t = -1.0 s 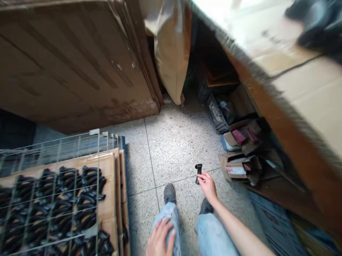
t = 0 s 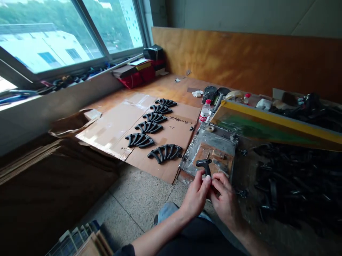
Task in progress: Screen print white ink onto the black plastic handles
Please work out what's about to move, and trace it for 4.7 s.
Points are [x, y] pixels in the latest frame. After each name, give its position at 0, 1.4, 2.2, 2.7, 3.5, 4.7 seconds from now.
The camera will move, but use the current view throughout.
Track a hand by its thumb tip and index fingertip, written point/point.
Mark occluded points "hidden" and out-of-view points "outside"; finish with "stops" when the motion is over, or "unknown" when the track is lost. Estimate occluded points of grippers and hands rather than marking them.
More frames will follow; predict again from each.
bunch of black plastic handles: [166, 152] [166, 151] [183, 109] stops
black plastic handle: [206, 167] [195, 149] hidden hidden [198, 150] [177, 149]
left hand: [208, 176]/[209, 174] [174, 158]/[169, 152] [185, 117]/[185, 115] [186, 113]/[186, 107] [194, 157]/[196, 152] [175, 154]/[176, 152]
right hand: [208, 184]/[205, 187] [196, 157]/[195, 158] [181, 114]/[183, 115] [182, 115]/[184, 115] [236, 171]/[233, 171] [262, 170]/[260, 165]

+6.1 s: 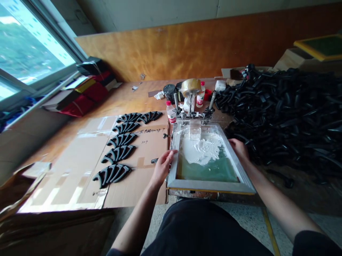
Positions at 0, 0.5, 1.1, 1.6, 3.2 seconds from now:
screen printing frame with yellow edge: [206, 158] [200, 156] [201, 156] [225, 123] [207, 157]
ink-covered squeegee block: [195, 129] [194, 159] [194, 160] [194, 109] [194, 109]
left hand: [173, 153]/[177, 152] [179, 162]/[176, 156] [179, 162]/[176, 155] [164, 123]/[173, 123] [171, 151]/[176, 149]
right hand: [225, 142]/[221, 142] [198, 154]/[195, 156] [195, 156]/[190, 154] [216, 135]/[218, 138] [219, 146]/[214, 146]

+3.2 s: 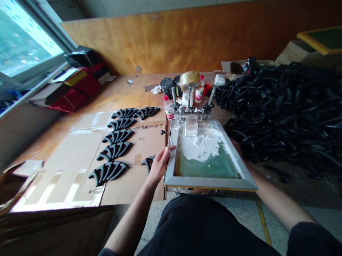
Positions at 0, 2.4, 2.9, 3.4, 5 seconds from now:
screen printing frame with yellow edge: [206, 154] [223, 115] [223, 115] [202, 155] [231, 112]
black plastic handle: hidden [222, 140] [192, 154] hidden [196, 153]
right hand: [218, 143]/[213, 143] [224, 143]/[224, 139] [197, 154]/[189, 152] unknown

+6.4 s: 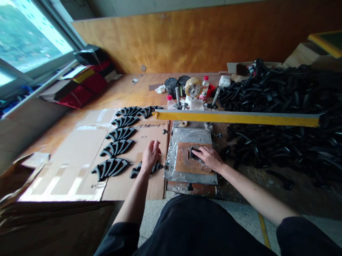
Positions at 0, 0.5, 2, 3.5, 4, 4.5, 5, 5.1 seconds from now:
screen printing frame with yellow edge: [230, 117] [207, 156] [231, 127] [201, 115] stops
black plastic handle: [194, 153] hidden [194, 154] [134, 168] hidden hidden hidden hidden
bunch of black plastic handles: hidden hidden hidden [142, 160] [141, 150] stops
left hand: [161, 136]/[164, 137] [171, 150]/[175, 147] [157, 119]/[174, 122] [141, 167]/[145, 175] [144, 158]/[146, 156] [146, 157]/[146, 160] [150, 157]/[148, 156] [148, 157]/[148, 157]
right hand: [201, 154]/[195, 151] [230, 132]/[226, 128] [225, 125]/[223, 127] [152, 160]/[155, 160] [154, 153]/[152, 150] stops

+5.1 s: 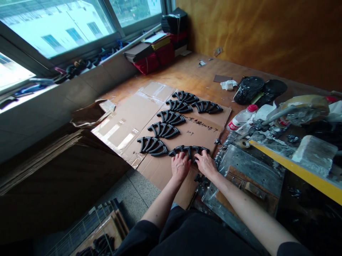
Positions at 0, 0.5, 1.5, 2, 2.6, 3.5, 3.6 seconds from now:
screen printing frame with yellow edge: [300, 162] [300, 162] [300, 162] [300, 162] [300, 162] [293, 229] [282, 227]
bunch of black plastic handles: [190, 151] [189, 152] [216, 117] [224, 134] stops
black plastic handle: hidden hidden hidden [312, 252] [276, 220] hidden hidden
left hand: [190, 161]/[189, 159] [197, 164]/[194, 156] [210, 127]/[205, 120] unknown

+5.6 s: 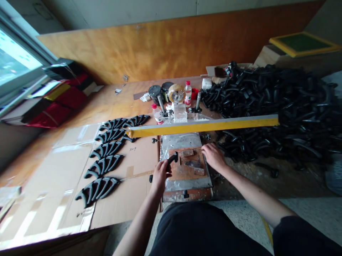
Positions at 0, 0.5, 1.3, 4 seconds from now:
screen printing frame with yellow edge: [203, 126] [203, 126] [193, 162] [212, 125]
black plastic handle: [172, 159] [150, 159] [143, 163] [143, 163]
black plastic handle: hidden [195, 151] hidden [142, 167]
left hand: [166, 160]/[169, 163] [152, 164]/[151, 165] [163, 159]/[166, 155] [145, 127]/[156, 133]
right hand: [203, 153]/[202, 153] [203, 152]/[197, 150] [209, 131]/[208, 123] [182, 164]/[179, 159]

